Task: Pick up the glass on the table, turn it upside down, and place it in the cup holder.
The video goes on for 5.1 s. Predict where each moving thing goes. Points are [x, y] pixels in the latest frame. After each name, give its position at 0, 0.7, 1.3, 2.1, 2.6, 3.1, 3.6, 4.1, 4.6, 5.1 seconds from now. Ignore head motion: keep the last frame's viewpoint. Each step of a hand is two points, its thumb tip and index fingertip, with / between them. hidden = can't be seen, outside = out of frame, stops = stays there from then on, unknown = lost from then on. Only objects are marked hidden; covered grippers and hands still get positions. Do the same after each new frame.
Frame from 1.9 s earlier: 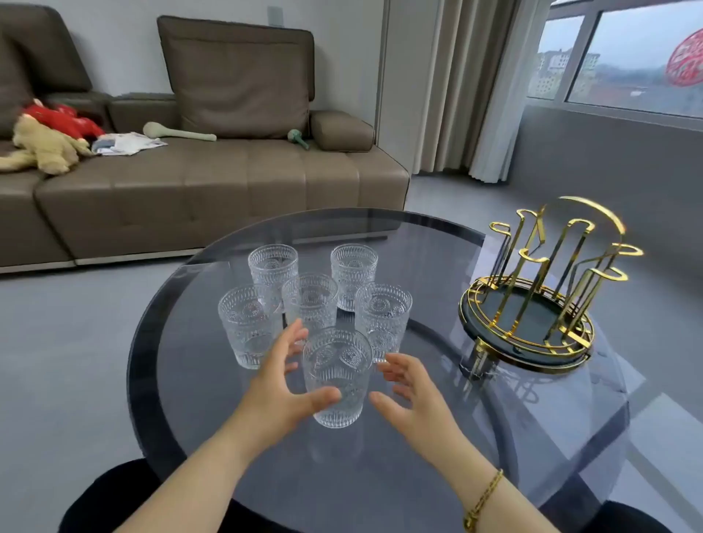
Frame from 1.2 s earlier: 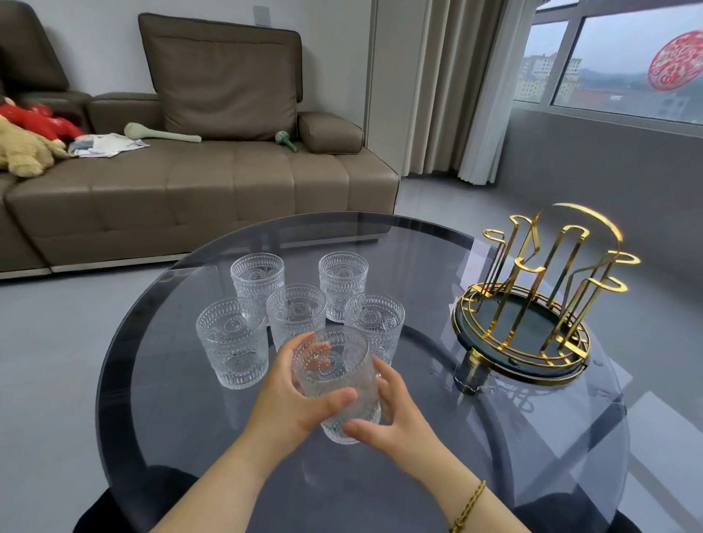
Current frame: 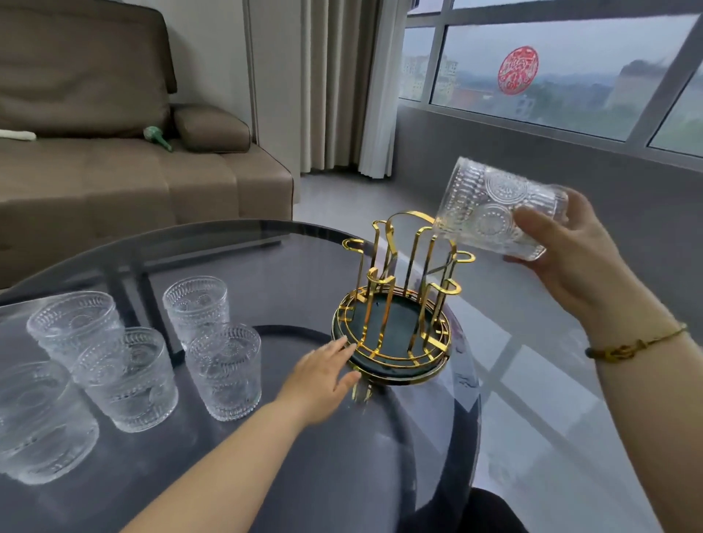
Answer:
clear embossed glass: [500, 209] [397, 195] [366, 246] stops
clear embossed glass: [225, 370] [225, 370] [225, 370] [225, 370] [225, 370] [234, 372] [233, 367] [262, 369] [353, 318] [469, 190]
left hand: [357, 367]/[356, 336] [349, 357]/[352, 331] [337, 359]/[341, 332] [344, 356]/[341, 328] [267, 443]/[277, 444] [194, 457]/[196, 424] [202, 471]/[200, 442] [290, 366]/[217, 304] [326, 299]/[304, 282] [345, 346]/[346, 323]
right hand: [511, 211]/[530, 191] [394, 195]/[402, 152] [350, 221]/[359, 214] [379, 223]/[378, 185] [333, 284]/[325, 267] [209, 426]/[260, 350] [209, 406]/[254, 355] [244, 415]/[279, 351] [346, 348]/[381, 295] [477, 186]/[510, 150]

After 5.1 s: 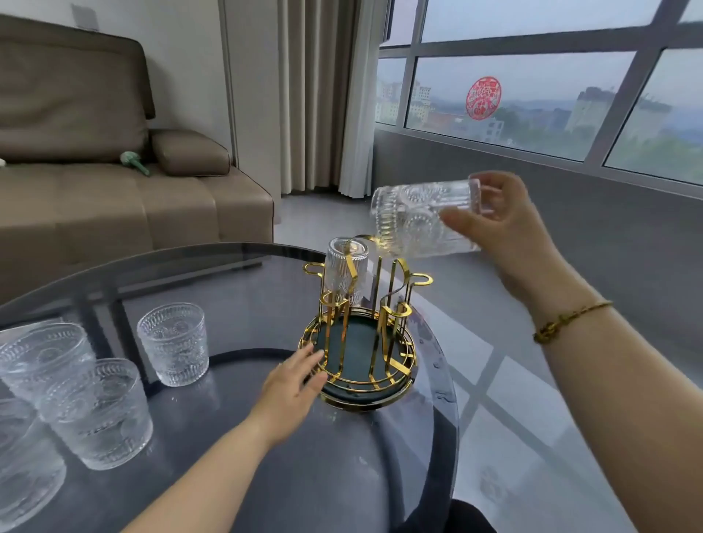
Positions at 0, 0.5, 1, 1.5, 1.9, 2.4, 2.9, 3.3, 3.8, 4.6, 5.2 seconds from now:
clear embossed glass: [426, 218] [414, 225] [385, 265] [382, 276] stops
clear embossed glass: [101, 413] [101, 413] [101, 413] [101, 413] [101, 413] [101, 413] [101, 413] [109, 408] [146, 382] [391, 305] [449, 259]
left hand: [323, 368]/[324, 344] [322, 388]/[323, 353] [323, 392]/[315, 352] [324, 391]/[319, 352] [323, 388]/[314, 348] [253, 421]/[259, 403] [105, 488]/[70, 439] [99, 488]/[76, 425] [174, 389]/[133, 365] [292, 365]/[310, 358] [324, 397]/[316, 360]
right hand: [435, 214]/[464, 180] [399, 215]/[417, 179] [371, 263]/[383, 228] [371, 275]/[377, 239] [378, 261]/[392, 229] [374, 248]/[370, 237] [129, 461]/[164, 384] [90, 449]/[136, 379] [143, 430]/[173, 348] [394, 324]/[424, 282] [439, 256]/[455, 208]

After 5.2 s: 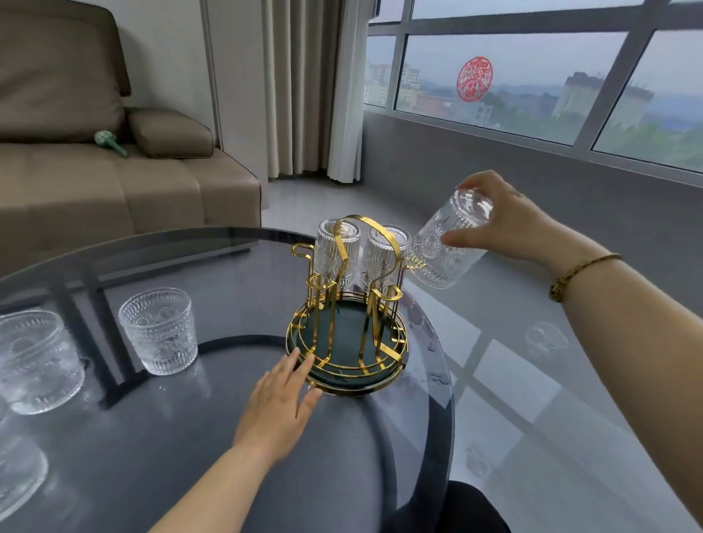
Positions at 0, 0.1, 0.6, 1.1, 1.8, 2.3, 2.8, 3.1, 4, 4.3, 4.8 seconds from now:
clear embossed glass: [448, 238] [439, 244] [412, 280] [412, 293] [411, 277] stops
clear embossed glass: [159, 331] [159, 331] [159, 331] [159, 331] [159, 331] [159, 331] [160, 326] [161, 328] [326, 307] [422, 296] [403, 281]
left hand: [319, 382]/[310, 345] [319, 382]/[310, 345] [320, 383]/[310, 345] [319, 382]/[310, 345] [255, 387]/[260, 371] [157, 415]/[137, 387] [159, 410]/[140, 385] [158, 410]/[140, 386] [276, 370]/[278, 331] [297, 360]/[304, 330] [294, 364]/[305, 332]
right hand: [438, 235]/[455, 186] [426, 239]/[441, 193] [392, 274]/[402, 232] [389, 282]/[395, 243] [377, 259]/[372, 251] [195, 392]/[223, 333] [143, 365]/[189, 310] [145, 365]/[183, 324] [346, 344]/[371, 285] [443, 311]/[454, 240] [401, 281]/[404, 220]

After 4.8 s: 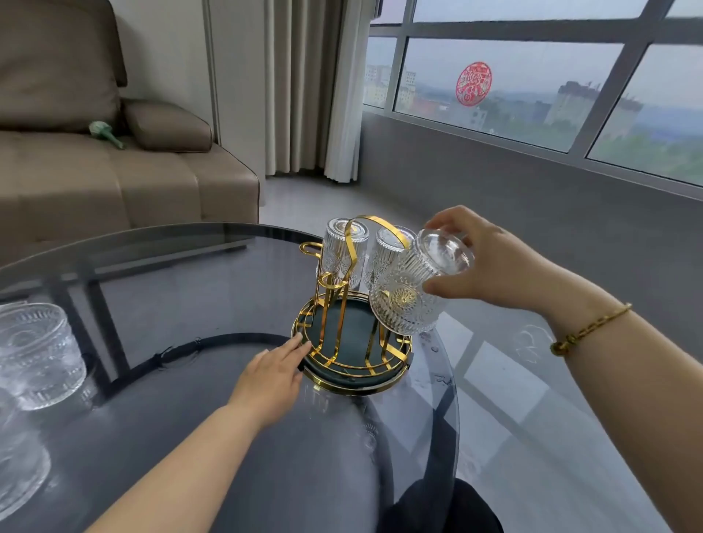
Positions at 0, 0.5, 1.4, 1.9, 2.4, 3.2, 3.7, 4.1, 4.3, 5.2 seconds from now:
clear embossed glass: [421, 281] [391, 322] [390, 329] stops
clear embossed glass: [16, 456] [16, 456] [16, 456] [16, 456] outside [263, 302] [346, 250] [324, 297] [323, 305] [321, 309]
left hand: [301, 362]/[312, 331] [297, 367]/[311, 331] [256, 396]/[265, 359] outside [21, 458]/outside [194, 362]/[195, 343] [203, 408]/[201, 382] [205, 408]/[204, 382] [204, 408]/[204, 382] [169, 405]/[177, 389]
right hand: [417, 282]/[420, 221] [381, 316]/[379, 267] [373, 306]/[384, 278] [74, 486]/[90, 419] outside/[21, 403] [262, 321]/[296, 273] [332, 245]/[351, 185] [308, 295]/[320, 244] [306, 303]/[314, 254] [291, 282]/[299, 238]

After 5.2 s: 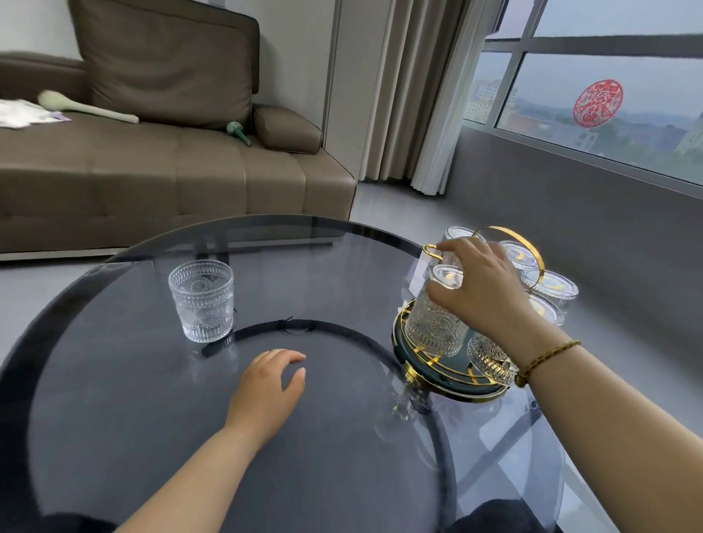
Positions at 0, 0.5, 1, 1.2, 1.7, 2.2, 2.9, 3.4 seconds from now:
clear embossed glass: [202, 300] [202, 300] [204, 298] [203, 284] [318, 249] [435, 215] [421, 249] [411, 271]
left hand: [298, 363]/[304, 352] [201, 322]/[165, 294] [223, 306]/[191, 272] [222, 283]/[189, 253] [332, 231]/[328, 228] [301, 328]/[291, 313] [305, 354]/[297, 331] [305, 353]/[298, 331]
right hand: [425, 277]/[434, 239] [243, 312]/[261, 273] [209, 324]/[215, 285] [223, 291]/[240, 271] [351, 249]/[325, 242] [448, 194]/[471, 194] [405, 232]/[422, 206] [407, 254]/[416, 231]

